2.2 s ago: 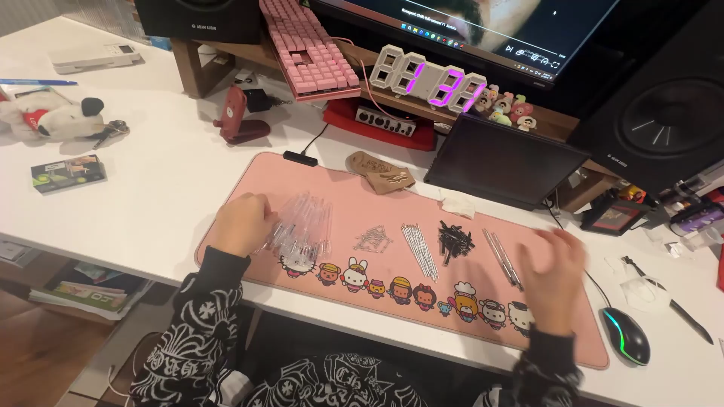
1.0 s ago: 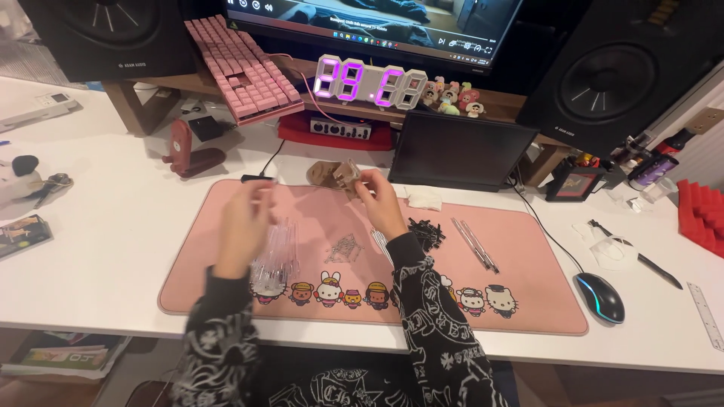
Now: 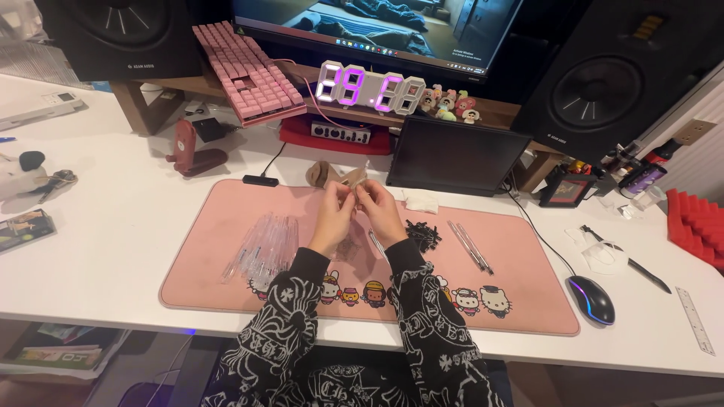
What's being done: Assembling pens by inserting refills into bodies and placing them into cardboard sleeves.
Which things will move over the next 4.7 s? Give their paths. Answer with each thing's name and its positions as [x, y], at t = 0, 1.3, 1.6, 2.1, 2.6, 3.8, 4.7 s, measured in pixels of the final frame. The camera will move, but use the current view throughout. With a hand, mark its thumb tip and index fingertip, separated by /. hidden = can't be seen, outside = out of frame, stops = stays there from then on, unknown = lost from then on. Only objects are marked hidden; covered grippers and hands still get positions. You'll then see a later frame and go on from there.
brown cardboard sleeve: [339, 176] [354, 181] [345, 181] [360, 180] [350, 182] stops
left hand: [350, 194]/[349, 192] [372, 207]/[369, 206] [363, 202]/[360, 200] [373, 210]/[372, 211] [368, 205]/[366, 204] [365, 203]/[363, 203] [343, 187]/[349, 190]
right hand: [354, 187]/[351, 183] [390, 171]/[381, 174] [365, 180]/[358, 187] [403, 174]/[397, 172] [377, 179]/[371, 178] [385, 173]/[378, 179] [373, 177]/[368, 183]

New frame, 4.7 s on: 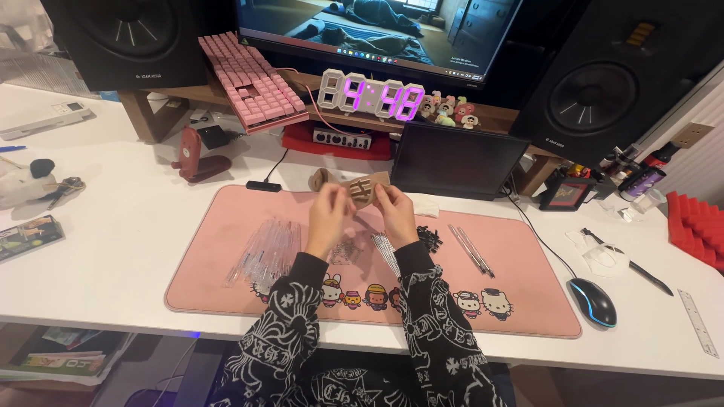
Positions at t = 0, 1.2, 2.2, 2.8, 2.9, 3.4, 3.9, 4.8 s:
clear pen barrel: hidden [371, 201] [376, 202] [376, 200] [381, 198] [376, 198] [373, 192] [366, 181]
left hand: [343, 191]/[349, 194] [369, 208]/[372, 218] [372, 211]/[373, 217] [371, 208]/[374, 214] [373, 212]/[374, 217] [368, 213]/[369, 214] [368, 205]/[372, 210] [355, 194]/[356, 192]
right hand: [373, 181]/[368, 187] [382, 181]/[374, 182] [389, 178]/[379, 179] [385, 179]/[381, 182] [393, 180]/[389, 184] [387, 183]/[389, 188] [366, 187]/[364, 186] [393, 183]/[394, 178]

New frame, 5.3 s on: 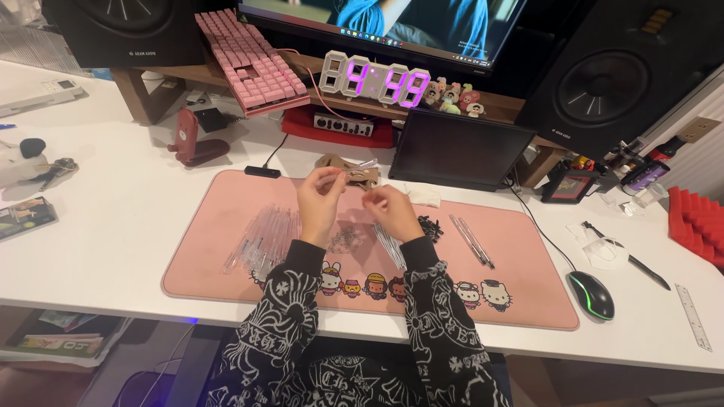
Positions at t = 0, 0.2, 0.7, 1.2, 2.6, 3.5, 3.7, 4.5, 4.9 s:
clear pen barrel: [354, 167] [350, 175] [349, 176] [349, 176] [349, 180] [369, 185] [373, 186] [380, 187] [380, 186]
left hand: [345, 174]/[340, 169] [345, 171]/[339, 167] [343, 171]/[339, 168] [343, 171]/[339, 169] [337, 170]/[338, 170] [355, 180]/[352, 179] [361, 185]/[358, 181] [365, 196]/[366, 189] [365, 191]/[364, 186]
right hand: [365, 204]/[362, 198] [365, 230]/[359, 225] [364, 237]/[363, 235] [367, 235]/[366, 235] [382, 202]/[382, 199] [397, 189]/[395, 186] [401, 186]/[399, 184] [407, 180]/[406, 178] [406, 178]/[405, 176]

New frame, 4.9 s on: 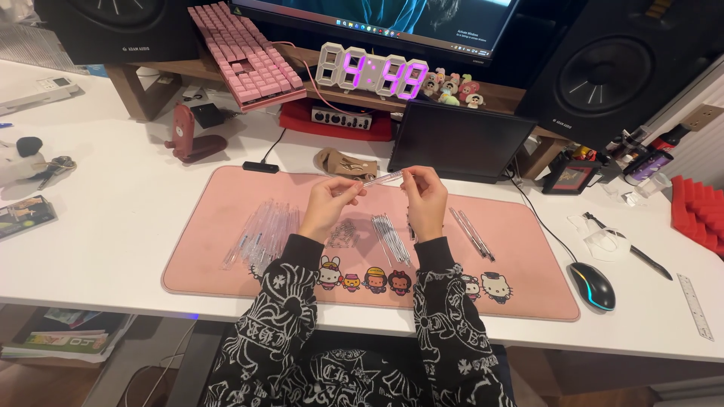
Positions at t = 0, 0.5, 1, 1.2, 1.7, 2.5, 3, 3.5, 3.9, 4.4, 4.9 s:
clear pen barrel: [379, 181] [379, 180] [380, 180] [382, 186] [344, 187] hidden hidden hidden hidden hidden hidden
white pen refill: hidden hidden hidden hidden hidden hidden [369, 228] [371, 173] [325, 157] [338, 159] [371, 180]
left hand: [364, 186]/[363, 181] [363, 184]/[364, 181] [366, 190]/[368, 187] [371, 199]/[375, 196] [334, 201]/[331, 201] [332, 208]/[324, 206] [336, 191]/[331, 193] [371, 199]/[375, 202] [333, 176]/[339, 181] [342, 182]/[348, 186] [365, 200]/[370, 211]
right hand: [406, 173]/[405, 171] [406, 172]/[404, 169] [408, 172]/[405, 168] [403, 174]/[403, 169] [367, 238]/[375, 208] [375, 238]/[383, 237] [374, 231]/[381, 229] [371, 173]/[372, 175] [343, 191]/[336, 181] [371, 162]/[379, 144] [369, 184]/[367, 181]

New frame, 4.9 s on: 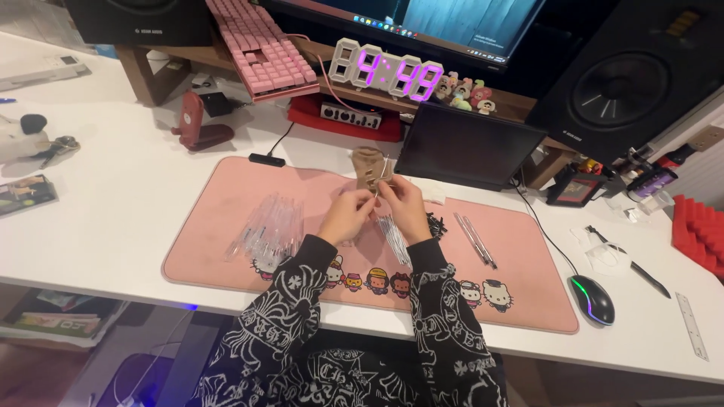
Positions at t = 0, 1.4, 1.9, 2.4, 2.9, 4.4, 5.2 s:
left hand: [374, 199]/[378, 210] [380, 201]/[381, 206] [384, 203]/[384, 206] [386, 203]/[384, 207] [384, 205]/[384, 206] [375, 202]/[376, 202] [370, 181]/[371, 174]
right hand: [379, 183]/[377, 180] [389, 177]/[382, 184] [395, 172]/[386, 178] [399, 173]/[389, 181] [401, 173]/[392, 178] [402, 172]/[395, 177] [398, 170]/[393, 172]

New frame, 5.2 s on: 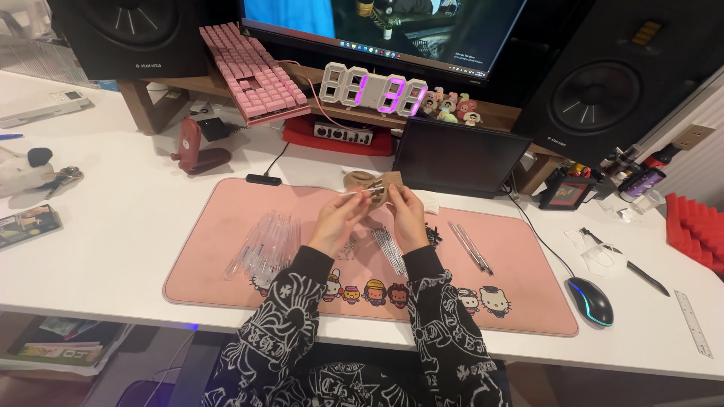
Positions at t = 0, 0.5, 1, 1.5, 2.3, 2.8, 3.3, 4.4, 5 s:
white pen refill: [360, 193] [351, 196] [348, 190] [378, 192] [382, 185] [382, 187] [383, 183] [384, 189] [386, 191]
left hand: [361, 194]/[362, 188] [368, 193]/[369, 188] [347, 186]/[356, 187] [372, 203]/[376, 203] [375, 209]/[374, 206] [373, 211]/[374, 209] [375, 212]/[375, 206] [373, 212]/[377, 214] [376, 214]/[378, 215]
right hand: [388, 182]/[383, 184] [379, 185]/[374, 187] [386, 183]/[381, 185] [372, 193]/[368, 194] [373, 193]/[371, 198] [381, 186]/[376, 191] [373, 191]/[372, 196] [387, 186]/[382, 188] [388, 185]/[383, 188]

